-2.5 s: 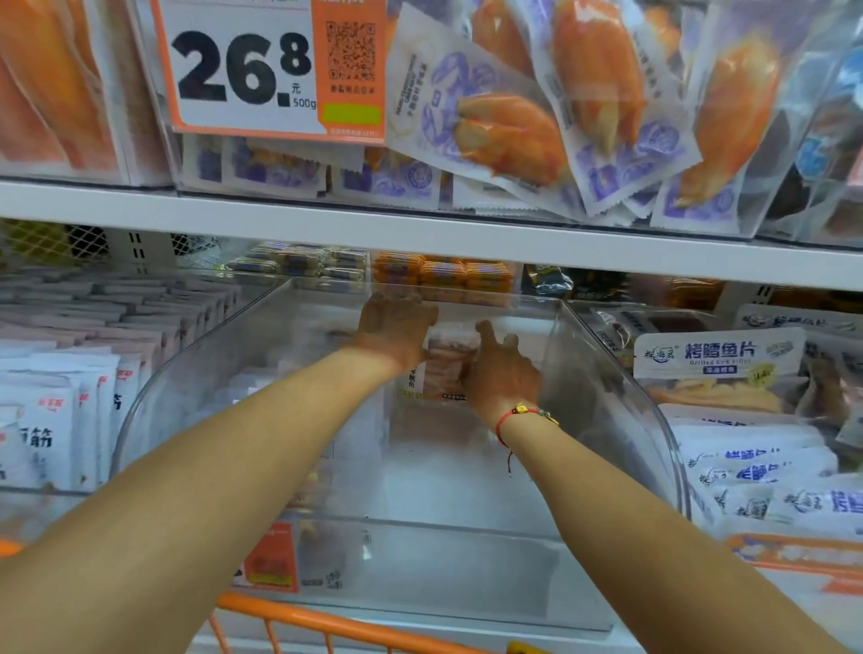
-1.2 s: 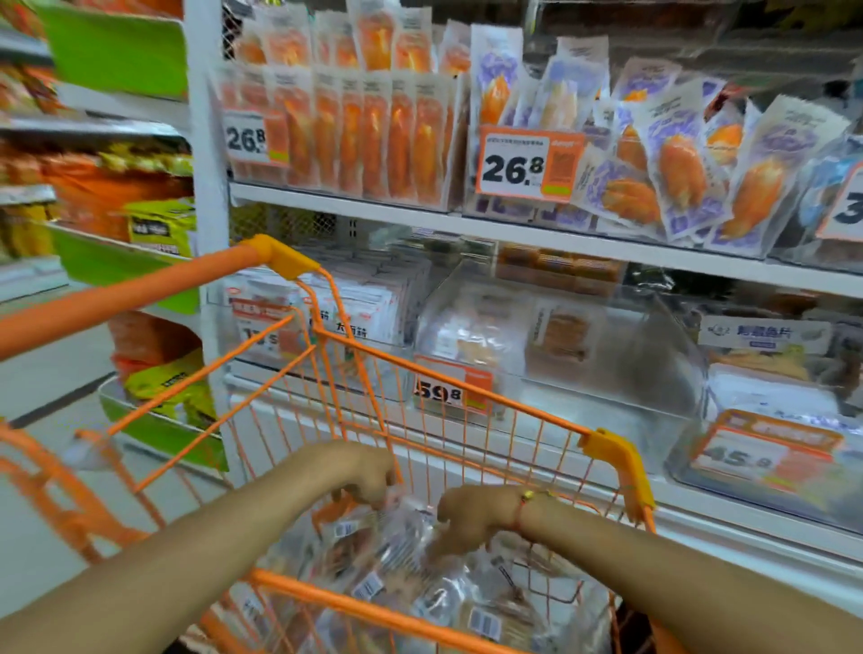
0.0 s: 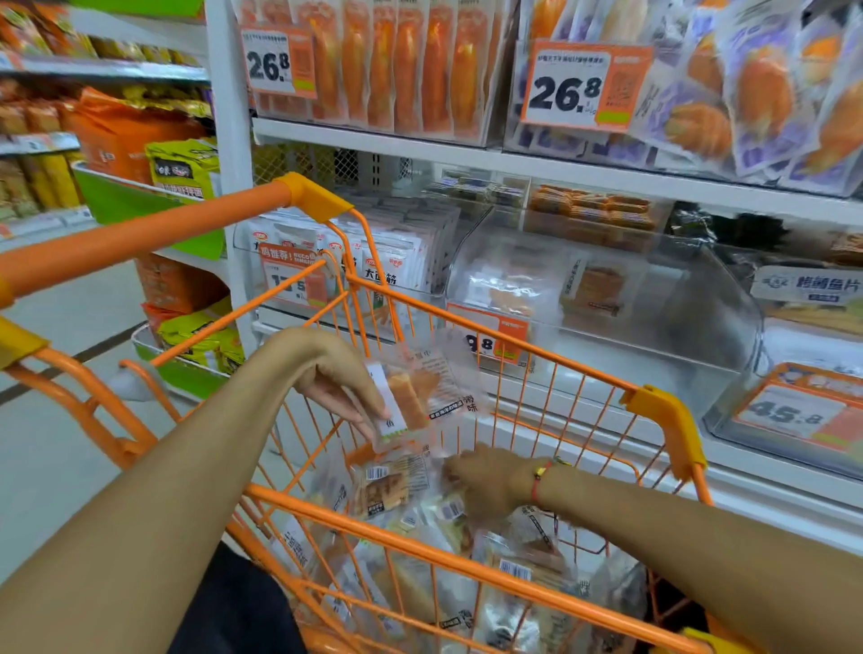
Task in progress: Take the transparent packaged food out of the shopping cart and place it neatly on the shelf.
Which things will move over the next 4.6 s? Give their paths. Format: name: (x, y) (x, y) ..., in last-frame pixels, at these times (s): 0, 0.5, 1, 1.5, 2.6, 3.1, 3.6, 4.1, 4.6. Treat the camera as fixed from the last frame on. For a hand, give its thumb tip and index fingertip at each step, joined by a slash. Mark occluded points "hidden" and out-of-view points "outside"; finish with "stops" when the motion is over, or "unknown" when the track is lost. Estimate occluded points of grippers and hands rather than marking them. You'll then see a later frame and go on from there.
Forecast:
clear snack packet: (421, 395) (429, 330) (443, 386) hidden hidden hidden hidden hidden hidden
clear snack packet: (452, 512) (454, 427) (492, 289) (452, 366) (372, 396) hidden hidden hidden hidden
clear snack packet stack: hidden hidden hidden hidden (469, 436) (454, 386) (438, 369) (495, 323) (641, 263)
left hand: (381, 417)/(383, 417) (407, 350)/(382, 358) (410, 365)/(415, 371) (430, 356)/(441, 369) (352, 379)/(343, 382) (390, 365)/(419, 384) (425, 350)/(442, 358) (483, 303)/(482, 297) (620, 262)/(605, 247)
right hand: (461, 522)/(452, 482) (466, 400)/(483, 418) (513, 309)/(507, 298) (462, 396)/(441, 387) (475, 405)/(491, 430) (474, 332)/(484, 352) (445, 310)/(451, 321) (517, 318)/(512, 324) (666, 273)/(685, 261)

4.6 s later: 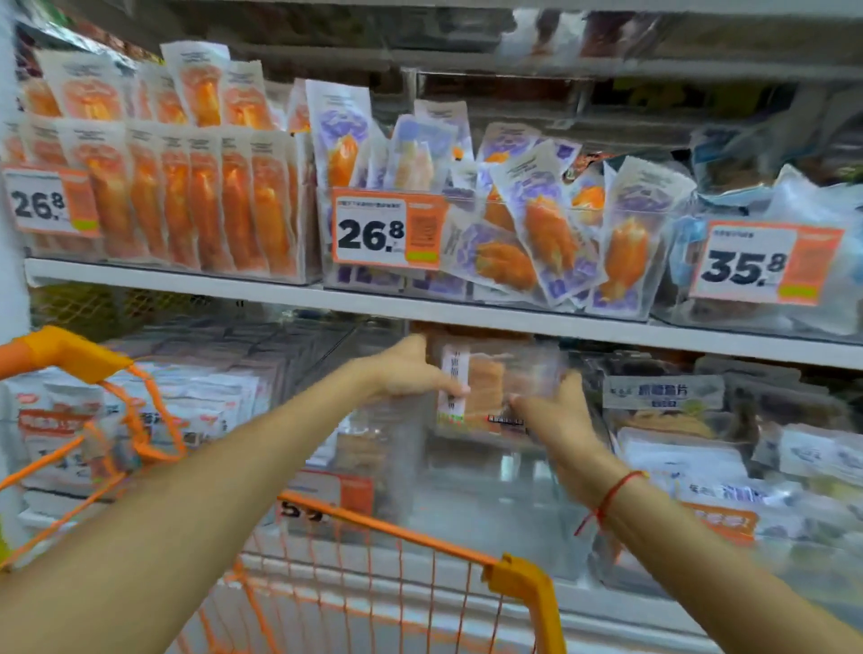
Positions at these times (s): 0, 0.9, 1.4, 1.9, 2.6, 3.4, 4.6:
clear snack packet stack: (489, 388) (470, 415) (471, 412) (477, 415) (461, 427) stops
left hand: (468, 390)/(452, 374) (463, 399)/(460, 354) (443, 404)/(456, 356) (430, 390)/(432, 366) outside outside outside/(177, 637)
right hand: (516, 396)/(532, 382) (479, 407)/(495, 408) (493, 408)/(547, 392) (497, 418)/(493, 421) outside outside outside

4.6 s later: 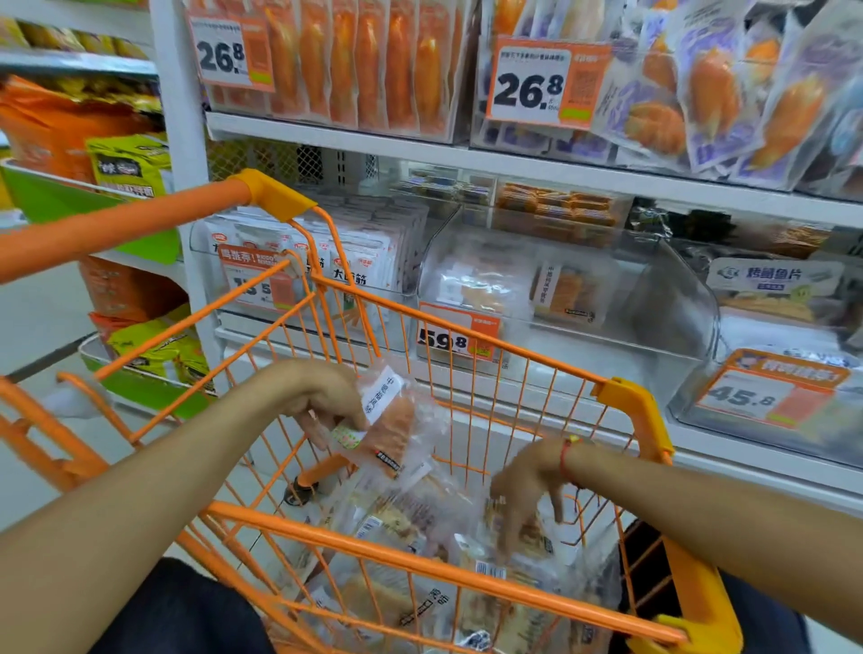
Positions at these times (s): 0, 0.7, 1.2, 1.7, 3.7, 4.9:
clear snack packet: (384, 421) (377, 388) (394, 364) hidden hidden hidden
clear snack packet stack: (519, 529) (479, 423) (439, 409) (419, 375) (424, 390) (444, 335)
left hand: (370, 422)/(357, 409) (363, 370)/(363, 365) (385, 356)/(405, 376) (396, 393)/(412, 381) (390, 373)/(404, 378) (442, 304)/(448, 319)
right hand: (476, 520)/(504, 497) (493, 407)/(478, 409) (414, 393)/(420, 361) (420, 369)/(426, 307) (488, 358)/(497, 360) (469, 327)/(454, 341)

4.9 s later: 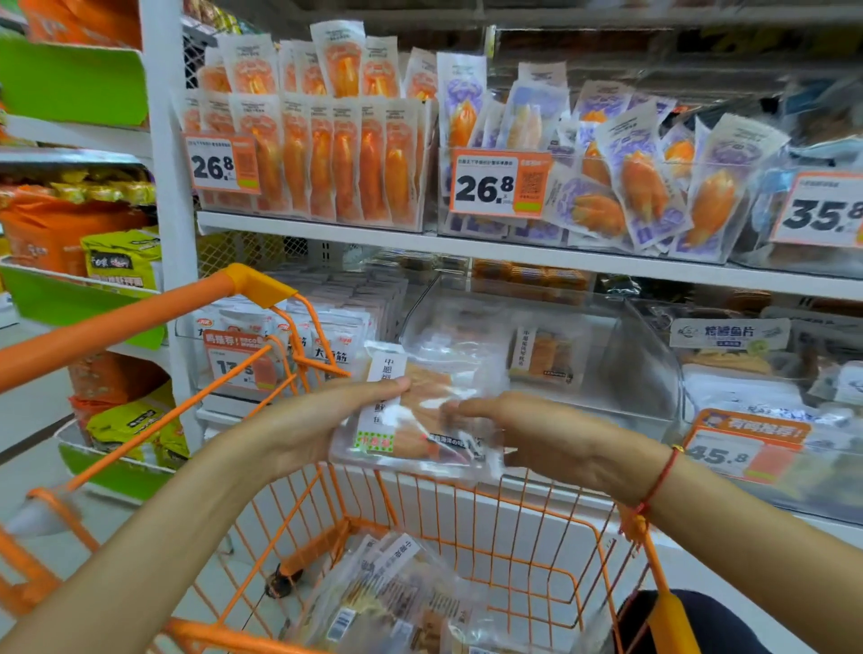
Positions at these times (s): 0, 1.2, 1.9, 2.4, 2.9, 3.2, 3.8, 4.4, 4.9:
clear snack packet stack: (422, 413) (545, 362) (545, 365) (557, 363) (548, 365) stops
clear snack packet stack: hidden hidden hidden hidden hidden hidden (346, 526) (393, 441) (393, 466)
clear snack packet: hidden hidden hidden hidden hidden hidden (410, 539) (439, 497) (472, 491)
left hand: (416, 387)/(424, 398) (526, 343)/(529, 309) (527, 350)/(524, 315) (511, 347)/(518, 322) (354, 490)/(354, 492) (358, 585)/(336, 560) (352, 468)/(358, 466) (366, 434)/(366, 407) (379, 432)/(384, 408)
right hand: (443, 406)/(431, 419) (542, 363)/(577, 358) (556, 366)/(565, 370) (581, 370)/(579, 361) (429, 543)/(431, 531) (397, 620)/(389, 541) (414, 508)/(416, 505) (433, 453)/(427, 447) (412, 410)/(412, 440)

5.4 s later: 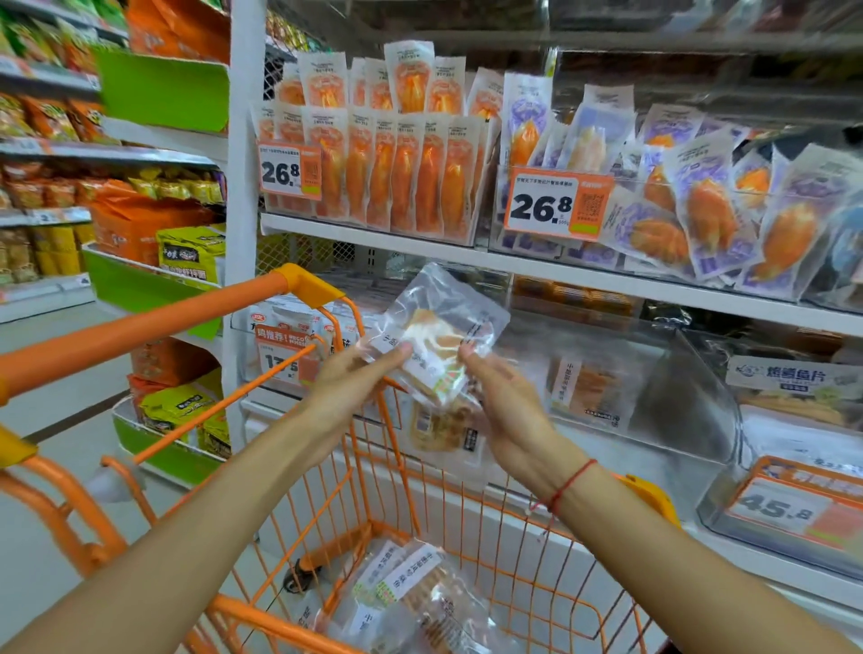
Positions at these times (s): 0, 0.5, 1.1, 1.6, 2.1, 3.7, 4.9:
clear snack packet stack: (434, 337) (406, 375) (416, 410) (436, 459) (412, 430) (439, 437) (592, 395)
clear snack packet: (449, 432) (525, 332) hidden hidden hidden hidden hidden
left hand: (416, 341)/(421, 345) (372, 356)/(388, 359) (388, 336)/(413, 361) (414, 453)/(422, 436) (419, 426)/(408, 424) (424, 411)/(435, 419) (587, 380)/(560, 349)
right hand: (459, 349)/(447, 353) (535, 304)/(514, 291) (453, 455)/(430, 469) (550, 390)/(478, 395) (440, 501)/(417, 413) (457, 417)/(462, 402) (619, 397)/(638, 387)

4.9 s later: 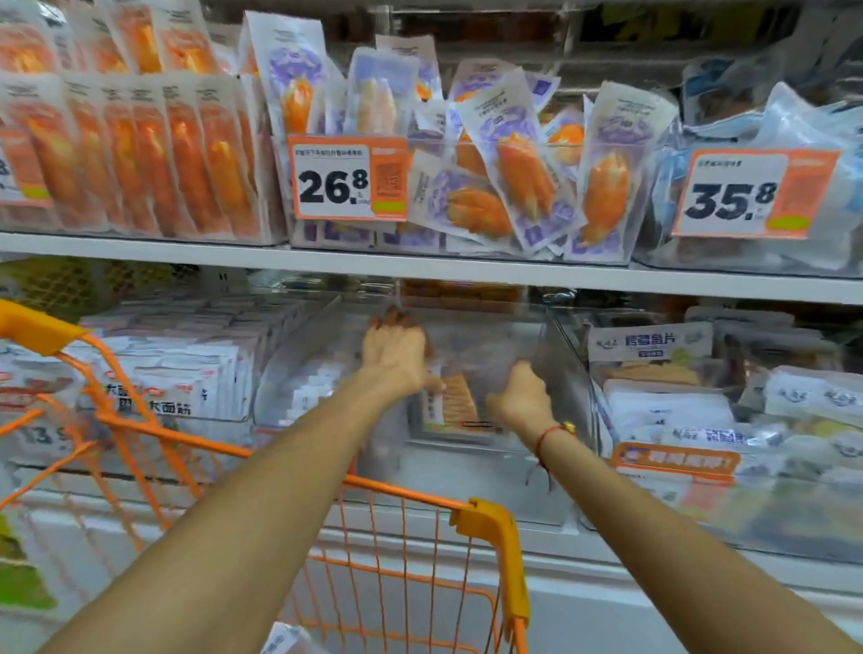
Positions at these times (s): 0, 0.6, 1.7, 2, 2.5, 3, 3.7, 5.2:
clear snack packet: hidden hidden outside outside outside (209, 611) (142, 601) hidden
left hand: (451, 383)/(422, 351) (445, 395)/(450, 337) (236, 524)/(257, 534) outside outside outside/(219, 516) (101, 608)/(108, 606) unknown
right hand: (485, 396)/(507, 380) (495, 410)/(497, 352) (358, 535)/(346, 532) outside (278, 652)/outside (271, 566)/(262, 567) (283, 595)/outside unknown

